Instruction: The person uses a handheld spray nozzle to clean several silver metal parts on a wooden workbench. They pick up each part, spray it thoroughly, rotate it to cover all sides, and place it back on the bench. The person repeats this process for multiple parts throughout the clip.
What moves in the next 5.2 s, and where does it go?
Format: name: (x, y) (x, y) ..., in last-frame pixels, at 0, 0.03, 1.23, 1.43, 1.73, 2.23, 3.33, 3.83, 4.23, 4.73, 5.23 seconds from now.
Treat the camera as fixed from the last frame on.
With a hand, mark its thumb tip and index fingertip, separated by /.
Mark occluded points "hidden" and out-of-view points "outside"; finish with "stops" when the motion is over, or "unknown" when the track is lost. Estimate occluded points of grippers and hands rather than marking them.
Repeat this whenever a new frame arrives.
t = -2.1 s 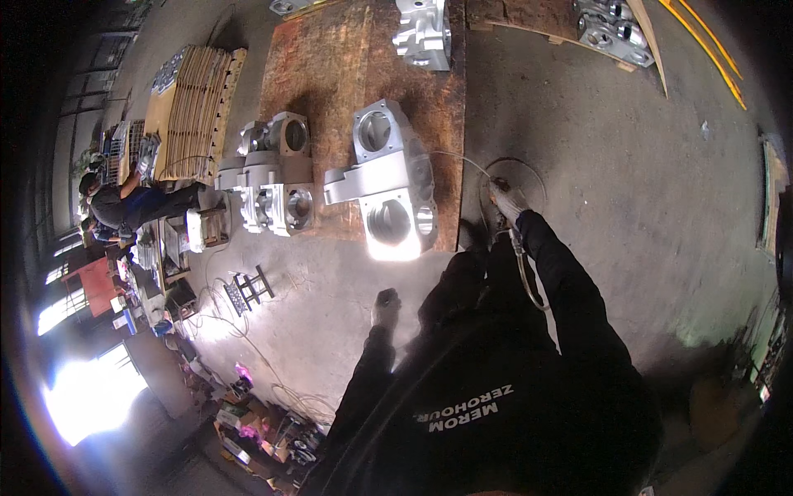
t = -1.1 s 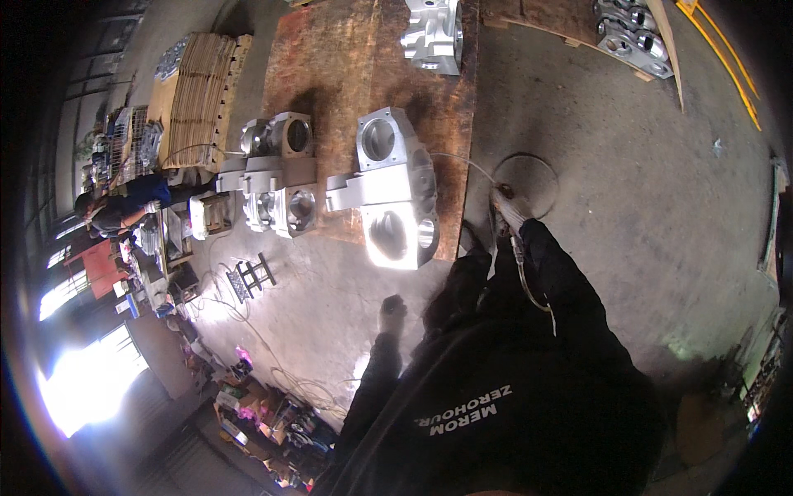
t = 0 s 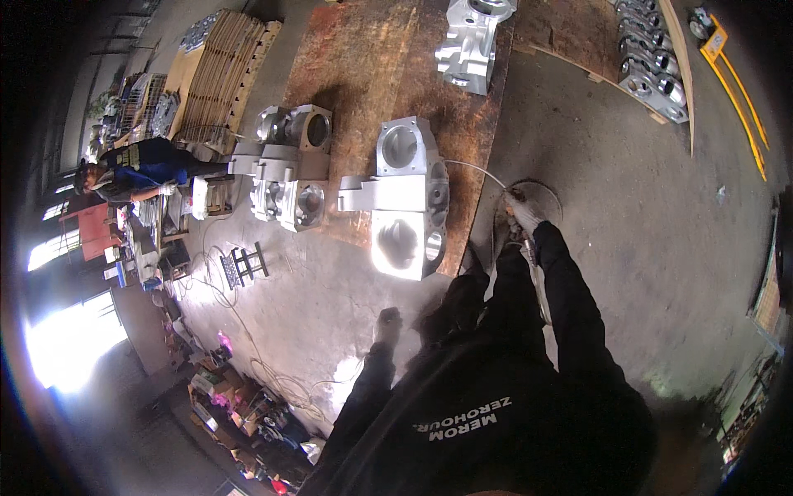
spray gun with long thin nozzle: (514, 196) (509, 196) (516, 215) (510, 222) (509, 228) (497, 221) (494, 251) (505, 273) (507, 274) (484, 256) (499, 279)
left hand: (398, 316)/(396, 309) (397, 316)/(395, 309) (404, 316)/(403, 307) (396, 310)/(395, 303) (391, 321)/(391, 316) (384, 329)/(384, 324) (386, 315)/(387, 313) (385, 319)/(387, 318) (387, 322)/(388, 320) (383, 329)/(383, 325) (378, 327)/(379, 323)
right hand: (500, 195)/(500, 209) (499, 195)/(499, 207) (503, 217)/(504, 219) (503, 224)/(504, 228) (498, 227)/(502, 243) (485, 220)/(488, 235) (490, 253)/(491, 262) (497, 272)/(499, 287) (497, 276)/(499, 291) (480, 257)/(481, 260) (487, 282)/(490, 283)

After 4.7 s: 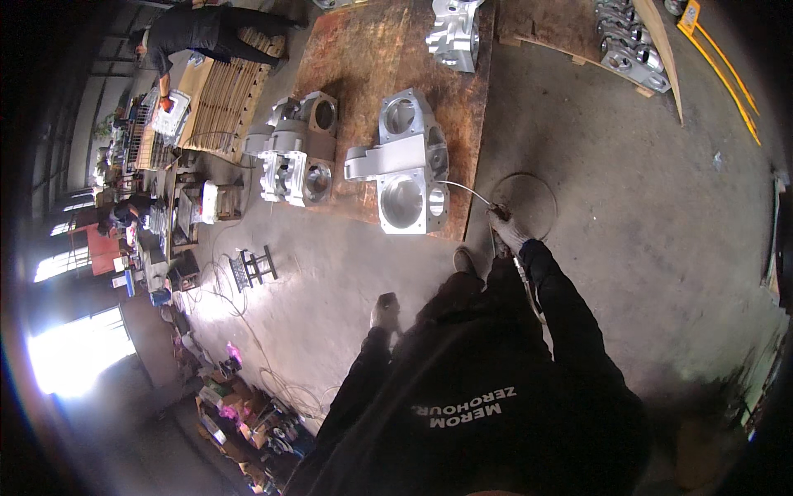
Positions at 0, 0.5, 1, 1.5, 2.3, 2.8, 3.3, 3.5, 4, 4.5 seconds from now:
spray gun with long thin nozzle: (498, 211) (513, 228) (516, 241) (516, 254) (517, 212) (482, 175) (534, 204) (520, 203) (532, 173) (535, 155)
left hand: (401, 294)/(401, 292) (397, 298)/(398, 295) (397, 298)/(398, 295) (404, 296)/(406, 292) (412, 319)/(411, 313) (425, 298)/(425, 292) (452, 324)/(450, 318) (453, 304)/(450, 296) (443, 289)/(439, 281) (368, 208)/(372, 214)
right hand: (494, 211)/(495, 216) (502, 231)/(505, 235) (506, 240)/(509, 245) (505, 261)/(510, 254) (487, 211)/(496, 200) (475, 187)/(476, 178) (527, 215)/(536, 207) (517, 213)/(524, 204) (528, 179)/(527, 173) (530, 158)/(529, 157)

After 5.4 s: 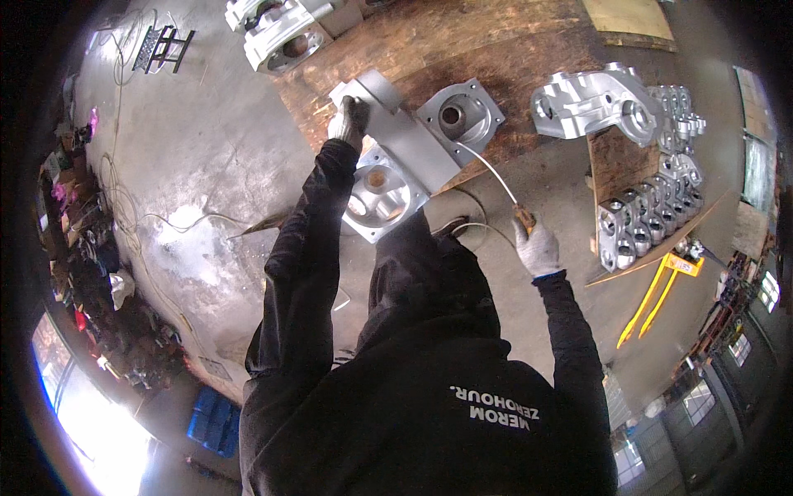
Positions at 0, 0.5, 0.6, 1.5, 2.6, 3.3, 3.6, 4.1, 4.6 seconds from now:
spray gun with long thin nozzle: (523, 217) (549, 235) (543, 249) (557, 258) (622, 252) (605, 233) (594, 237) (562, 211) (557, 211)
silver metal housing with two bores: (411, 151) (430, 175) (447, 184) (464, 185) (381, 31) (529, 130) stops
left hand: (344, 98)/(356, 104) (358, 118)/(362, 116) (373, 127)/(377, 123) (390, 154)/(394, 146) (333, 37)/(320, 54) (485, 42)/(470, 11) (637, 120)/(651, 97) (621, 108)/(639, 84) (618, 106)/(638, 80)
right hand: (520, 215)/(531, 214) (537, 239)/(546, 233) (536, 255)/(541, 248) (540, 264)/(542, 254) (613, 251)/(615, 246) (590, 235)/(594, 233) (576, 232)/(572, 226) (558, 223)/(544, 227) (555, 222)/(542, 229)

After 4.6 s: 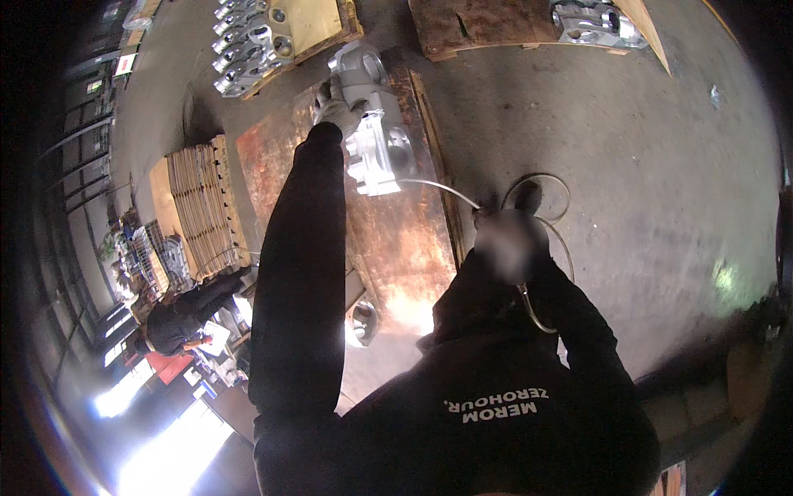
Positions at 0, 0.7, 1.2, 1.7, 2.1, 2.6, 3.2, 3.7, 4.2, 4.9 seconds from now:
spray gun with long thin nozzle: (482, 212) (486, 202) (518, 189) (483, 168) (477, 155) (484, 157) (484, 160) (506, 144) (487, 119) (468, 104)
left hand: (368, 103)/(330, 75) (365, 109)/(330, 76) (370, 106)/(335, 73) (372, 109)/(336, 76) (371, 109)/(335, 76) (366, 114)/(333, 78) (362, 119)/(329, 82) (366, 117)/(332, 83) (362, 120)/(331, 84) (369, 120)/(334, 83)
right hand: (488, 224)/(496, 237) (477, 202)/(484, 220) (507, 197)/(510, 213) (474, 165)/(482, 184) (470, 155)/(479, 174) (474, 156)/(482, 172) (474, 159)/(480, 176) (487, 153)/(490, 162) (478, 121)/(479, 137) (456, 105)/(464, 124)

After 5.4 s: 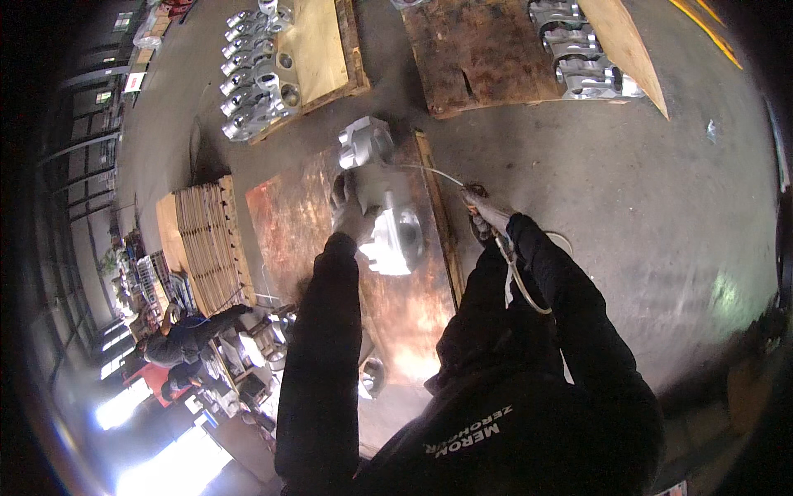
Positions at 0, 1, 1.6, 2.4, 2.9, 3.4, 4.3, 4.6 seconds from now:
spray gun with long thin nozzle: (472, 192) (465, 191) (465, 176) (473, 157) (463, 149) (482, 144) (458, 134) (474, 144)
left hand: (380, 206)/(350, 170) (381, 211)/(347, 174) (394, 203)/(359, 166) (475, 227)/(484, 189) (531, 223)/(538, 178) (455, 176)/(429, 134) (373, 182)/(343, 184) (373, 176)/(345, 180)
right hand: (465, 192)/(471, 209) (455, 188)/(461, 205) (464, 174)/(467, 170) (460, 158)/(464, 152) (456, 146)/(467, 148) (471, 142)/(480, 161) (452, 133)/(462, 150) (468, 146)/(472, 162)

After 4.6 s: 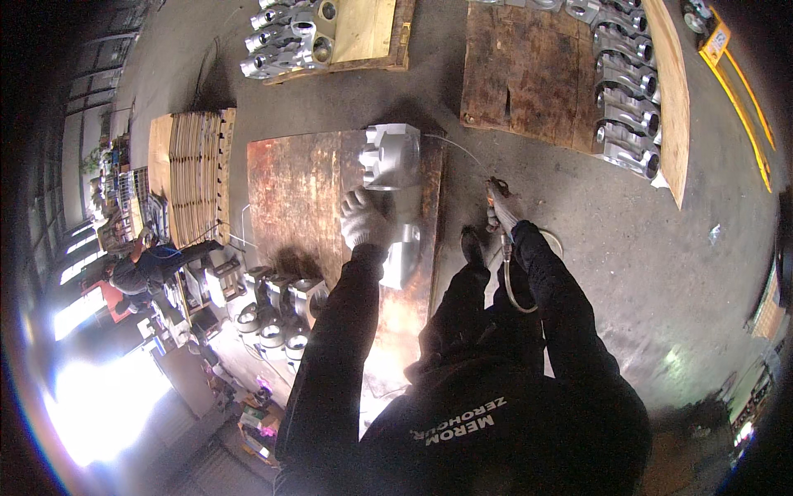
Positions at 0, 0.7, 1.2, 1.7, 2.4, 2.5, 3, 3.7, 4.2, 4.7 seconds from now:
spray gun with long thin nozzle: (496, 186) (488, 180) (513, 187) (481, 181) (473, 189) (500, 185) (509, 212) (517, 264) (487, 279) (480, 289)
silver metal housing with two bores: (394, 202) (393, 205) (390, 207) (394, 201) (390, 208) (389, 207) (381, 209) (381, 244) (384, 242) hidden
left hand: (391, 198)/(360, 191) (392, 202)/(360, 195) (388, 202)/(355, 194) (390, 197)/(359, 190) (383, 223)/(393, 218) (381, 221)/(390, 219) (360, 225)/(363, 217) (377, 287)/(338, 249) (381, 294)/(341, 247) unknown
right hand: (489, 186)/(488, 201) (479, 178)/(483, 195) (500, 192)/(501, 202) (466, 187)/(471, 187) (466, 186)/(476, 198) (486, 189)/(493, 201) (498, 224)/(501, 214) (507, 278)/(508, 273) (484, 282)/(480, 281) (473, 288)/(475, 298)

